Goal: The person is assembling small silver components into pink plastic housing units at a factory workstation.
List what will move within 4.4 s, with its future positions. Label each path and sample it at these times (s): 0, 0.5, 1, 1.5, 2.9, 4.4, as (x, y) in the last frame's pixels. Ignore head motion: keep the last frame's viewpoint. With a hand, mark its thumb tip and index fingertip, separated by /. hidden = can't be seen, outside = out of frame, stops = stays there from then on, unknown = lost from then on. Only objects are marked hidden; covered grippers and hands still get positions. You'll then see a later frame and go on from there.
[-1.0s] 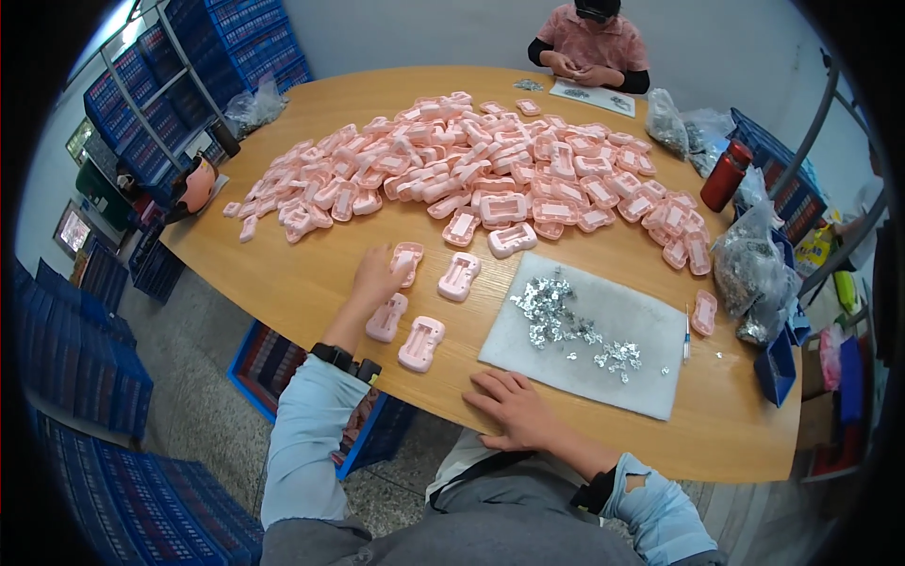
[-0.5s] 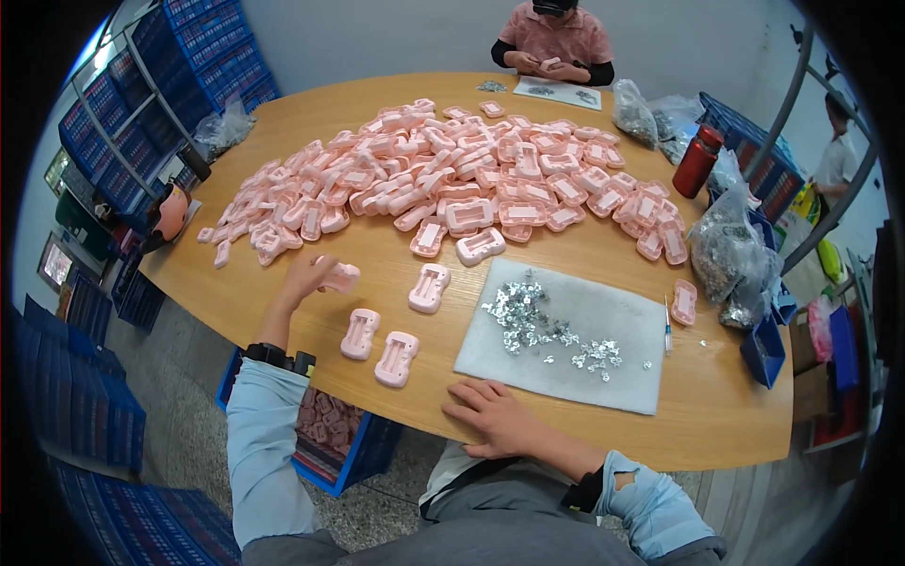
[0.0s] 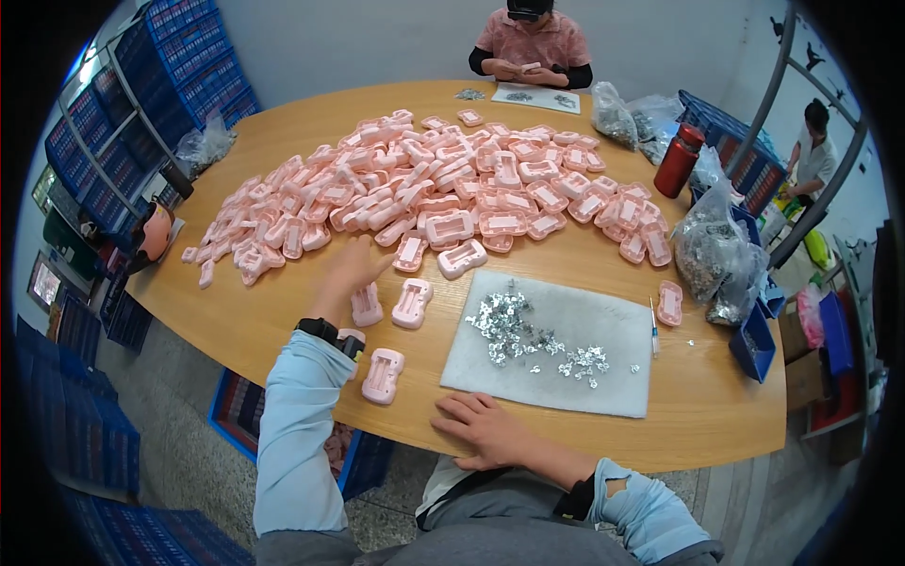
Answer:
pink plastic housing: (410, 252) (376, 249) (314, 318) (332, 300) (332, 288) (334, 274)
pink plastic housing: (394, 229) (394, 229) (394, 229) (403, 230) (354, 296) (352, 281)
left hand: (392, 264)/(365, 244) (373, 254)/(364, 251) (318, 304)/(312, 308) (405, 252)/(394, 227) (369, 301)/(345, 273) (357, 346)/(341, 324)

